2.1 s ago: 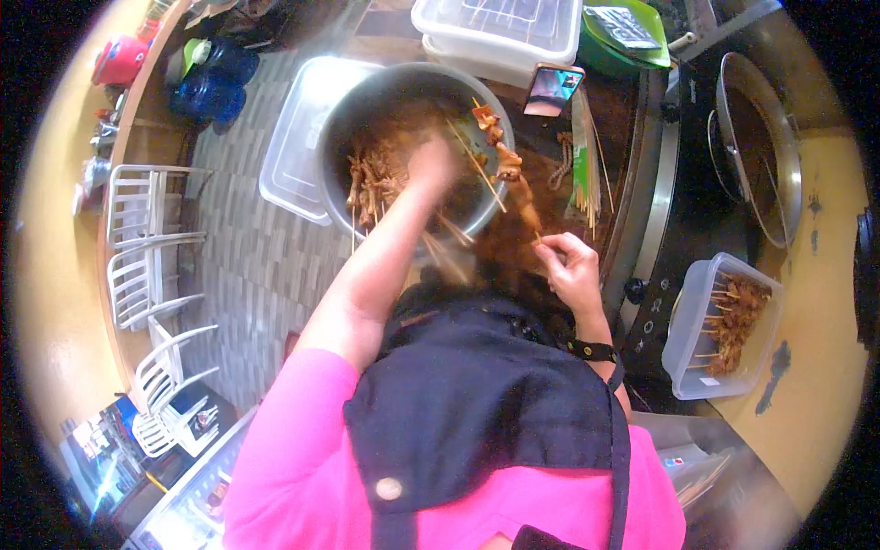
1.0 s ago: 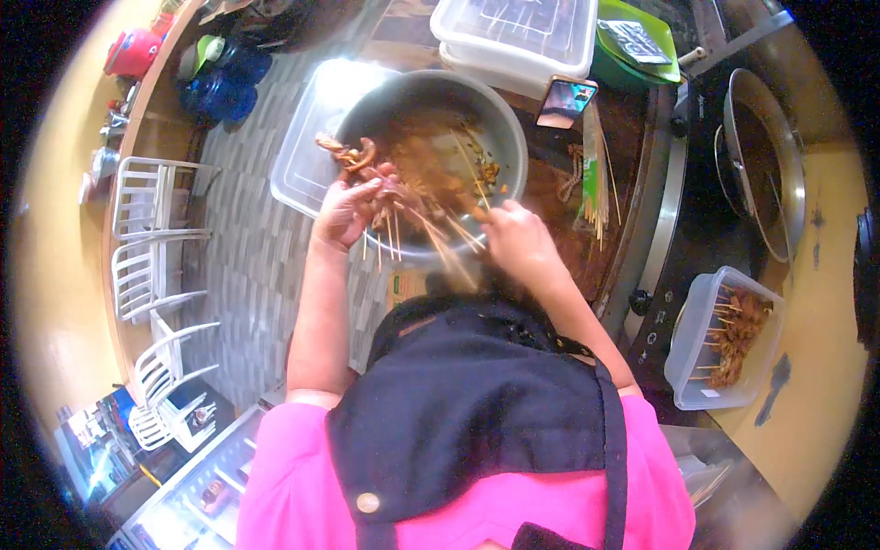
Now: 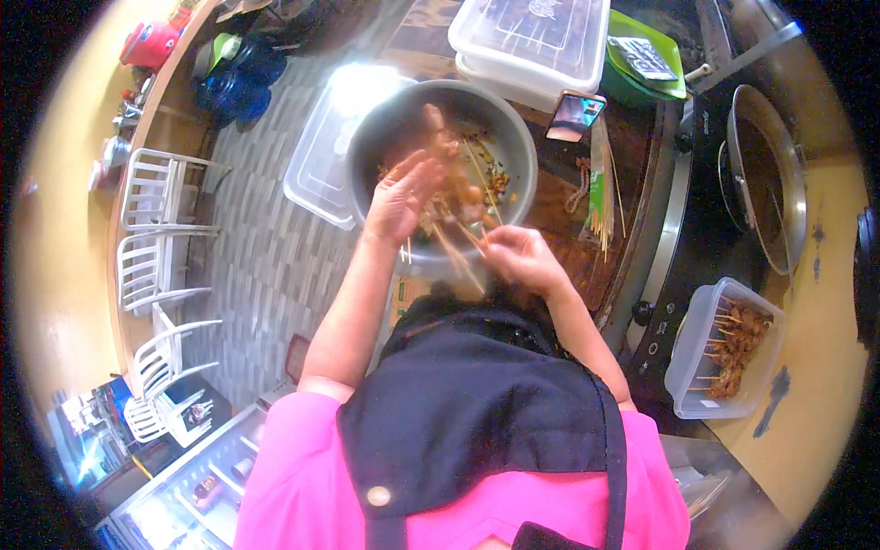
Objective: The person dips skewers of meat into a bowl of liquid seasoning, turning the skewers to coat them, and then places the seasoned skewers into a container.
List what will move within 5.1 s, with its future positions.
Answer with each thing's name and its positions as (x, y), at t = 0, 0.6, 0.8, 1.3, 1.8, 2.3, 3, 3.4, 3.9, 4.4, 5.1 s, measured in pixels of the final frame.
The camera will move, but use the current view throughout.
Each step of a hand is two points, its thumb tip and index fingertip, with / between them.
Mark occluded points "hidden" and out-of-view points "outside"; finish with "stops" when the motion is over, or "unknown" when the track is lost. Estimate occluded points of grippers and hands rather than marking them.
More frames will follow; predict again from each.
bamboo skewer loaded with meat: (452, 186) (455, 198) (456, 198) (453, 198) (457, 201) (488, 191) (482, 202) (480, 210) (481, 214) (494, 225) (481, 221)
curled strip of marinated meat: (435, 132) (416, 145) (413, 146) (414, 147) (420, 148) hidden hidden hidden hidden hidden hidden
left hand: (418, 166)/(421, 150) (411, 143)/(423, 138) (418, 149)/(424, 142) (421, 146)/(426, 140) (427, 148)/(430, 144) (425, 149)/(423, 144) (475, 180)/(476, 166) (473, 193)/(474, 177) (468, 178)/(468, 170) (427, 139)/(436, 139) (436, 147)/(433, 134)
right hand: (487, 249)/(481, 248) (501, 250)/(502, 244) (504, 250)/(506, 246) (493, 260)/(495, 254) (501, 263)/(502, 256) (522, 266)/(522, 261) (518, 268)/(521, 263) (520, 273)/(523, 269) (524, 275)/(527, 271) (540, 284)/(541, 279) (531, 289)/(531, 283)

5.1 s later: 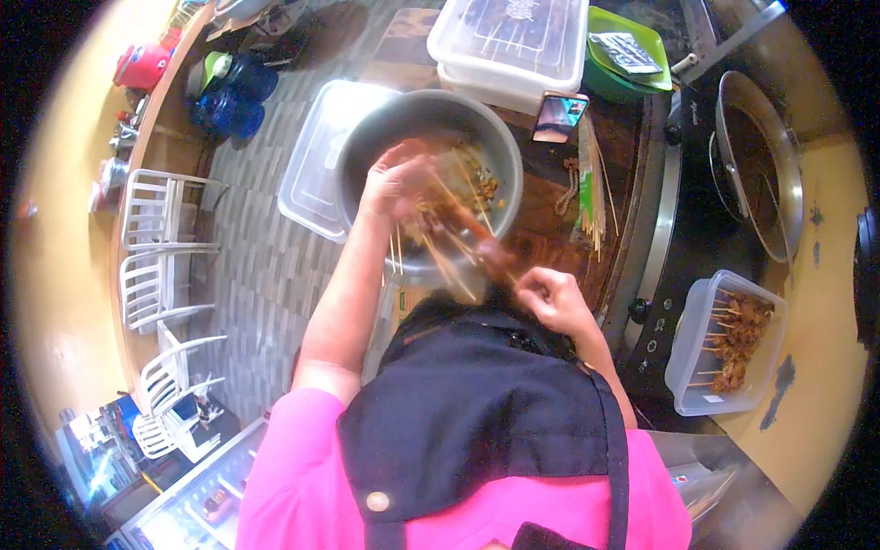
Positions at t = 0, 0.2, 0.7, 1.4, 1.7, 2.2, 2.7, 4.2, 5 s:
left hand: (421, 158)/(418, 145) (422, 164)/(421, 147) (422, 158)/(423, 144) (424, 162)/(424, 129) (425, 162)/(429, 131) (426, 161)/(433, 124) (430, 168)/(444, 133) (415, 154)/(431, 145) (401, 142)/(419, 143)
right hand: (522, 294)/(523, 288) (524, 287)/(523, 280) (525, 291)/(526, 285) (527, 289)/(527, 283) (531, 291)/(532, 286) (532, 289)/(533, 282) (525, 289)/(527, 285) (509, 275)/(510, 270) (508, 279)/(508, 275)

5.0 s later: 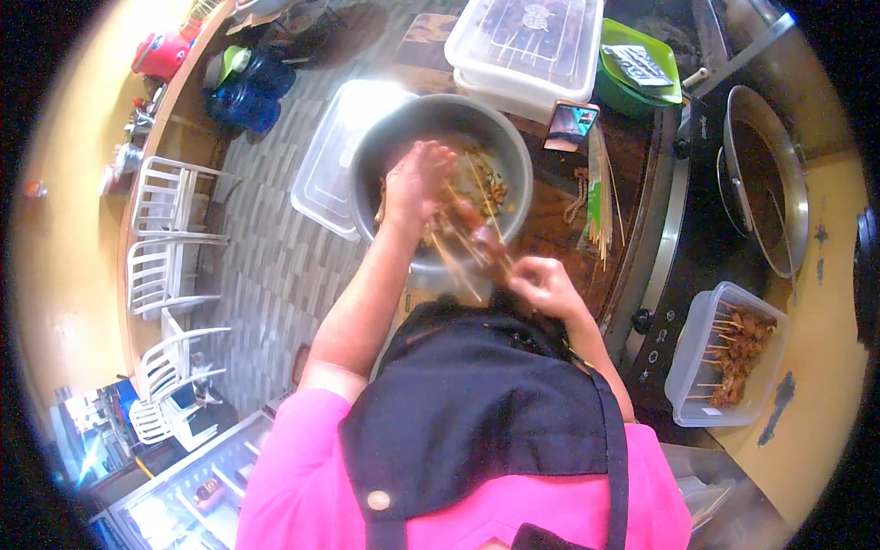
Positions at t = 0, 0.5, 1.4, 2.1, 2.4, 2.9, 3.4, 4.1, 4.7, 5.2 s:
bamboo skewer loaded with meat: (470, 223) (470, 219) (471, 197) (509, 190) (513, 193) (523, 198) (523, 202) (507, 219) stops
left hand: (416, 144)/(433, 146) (426, 151)/(439, 154) (428, 144)/(450, 143) (425, 158)/(413, 147) (476, 165)/(465, 160) (479, 186)/(479, 181) (478, 188)/(478, 183) (467, 144)/(473, 138) (469, 142)/(470, 132) (467, 137)/(479, 139)
right hand: (513, 282)/(513, 278) (507, 276)/(506, 271) (506, 255)/(501, 250) (542, 248)/(538, 240) (544, 255)/(540, 247) (547, 268)/(541, 261) (545, 272)/(540, 264) (537, 284)/(533, 277) stops

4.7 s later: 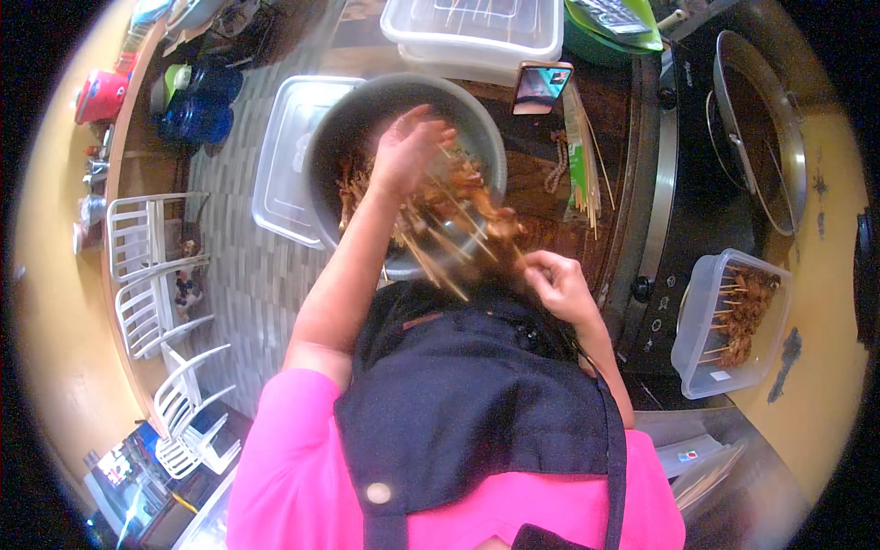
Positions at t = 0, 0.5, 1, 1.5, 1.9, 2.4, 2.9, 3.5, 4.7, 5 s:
bamboo skewer loaded with meat: (483, 203) (483, 203) (492, 206) (499, 195) (746, 279) (743, 329) (738, 333) hidden hidden hidden
bamboo skewer partly threaded with meat: hidden hidden hidden hidden hidden hidden hidden (433, 188) (459, 197) (465, 198)
left hand: (426, 122)/(427, 110) (423, 118)/(438, 117) (440, 130)/(449, 127) (456, 113)/(470, 114) (448, 115)/(469, 118) (427, 114)/(450, 115) (410, 117)/(433, 116) (323, 160)/(336, 153) (324, 174)/(336, 165) (366, 168)/(375, 162)
right hand: (529, 271)/(522, 264) (530, 267)/(525, 259) (536, 265)/(531, 255) (535, 267)/(533, 259) (678, 336)/(678, 325) (726, 320)/(726, 317) (720, 308)/(717, 309) (498, 236)/(504, 229) (513, 251)/(518, 248) (510, 257)/(512, 258)

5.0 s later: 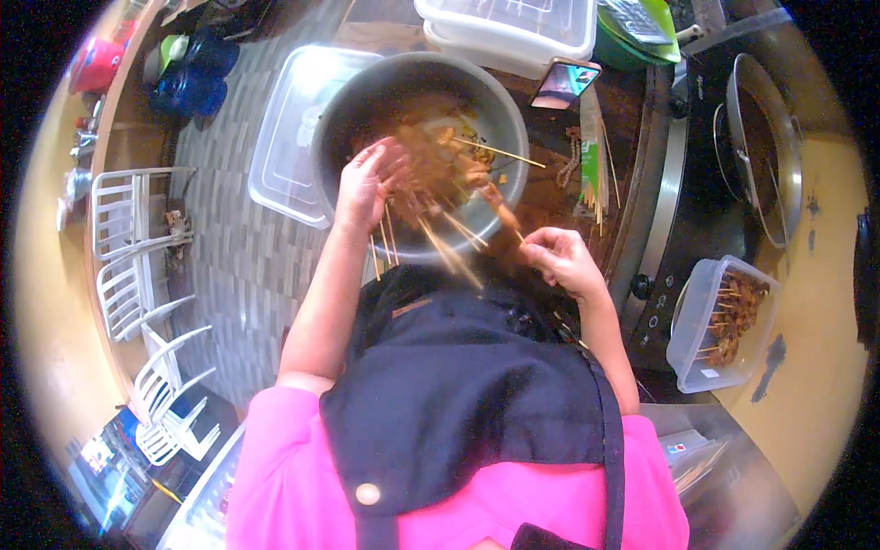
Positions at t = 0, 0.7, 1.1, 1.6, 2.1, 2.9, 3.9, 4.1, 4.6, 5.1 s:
bamboo skewer partly threaded with meat: (483, 186) (491, 182) (495, 178) (465, 180) (443, 178) (459, 188) (454, 180) (454, 180) hidden hidden
bamboo skewer partly threaded with meat: hidden hidden hidden hidden hidden hidden (483, 169) (475, 162) (476, 183) (461, 198)
dark strip of marinated meat: hidden hidden (375, 100) (327, 129) (362, 113) (408, 130) hidden hidden hidden hidden
left hand: (379, 146)/(388, 141) (383, 107)/(384, 110) (388, 95)/(392, 97) (291, 109)/(309, 98) (340, 95)/(362, 76) (389, 101)/(412, 97) (363, 151)/(360, 143) (350, 156)/(346, 149) (349, 150)/(349, 144) (402, 138)/(414, 134)
right hand: (524, 248)/(524, 248) (536, 245)/(537, 245) (544, 240)/(545, 238) (516, 212)/(519, 208) (491, 223)/(490, 217) (506, 243)/(504, 238) (518, 197)/(525, 191) (511, 211)/(510, 210) (525, 224)/(529, 223) (512, 240)/(517, 239)

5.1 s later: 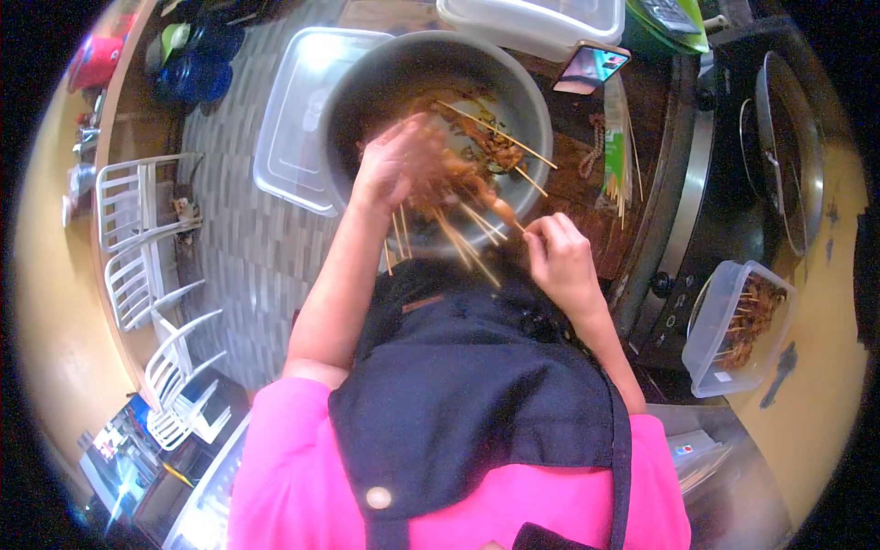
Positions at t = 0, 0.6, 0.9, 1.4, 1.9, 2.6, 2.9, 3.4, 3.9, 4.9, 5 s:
bamboo skewer partly threaded with meat: (478, 188) (478, 200) (499, 191) (503, 169) (501, 164) (497, 161) (500, 159) (500, 138) (500, 145) (489, 150) (489, 150)
long orange strip of marinated meat: hidden hidden hidden hidden (372, 85) (353, 148) (370, 141) (382, 129) stops
left hand: (415, 123)/(427, 119) (423, 144)/(428, 125) (404, 124)/(391, 98) (430, 144)/(417, 115) (397, 94)/(387, 76) (366, 121)/(364, 106) (377, 139)/(381, 106) (469, 162)/(467, 164) (471, 168)/(479, 160) (404, 143)/(420, 134) (402, 141)/(417, 134)
right hand: (532, 234)/(537, 234) (532, 247)/(534, 246) (540, 247)/(543, 245) (548, 209)/(550, 209) (548, 206)/(548, 204) (548, 199)/(547, 196) (551, 201)/(549, 193) (552, 162)/(552, 160) (539, 170)/(542, 165) (530, 244)/(522, 244) (528, 246)/(520, 246)

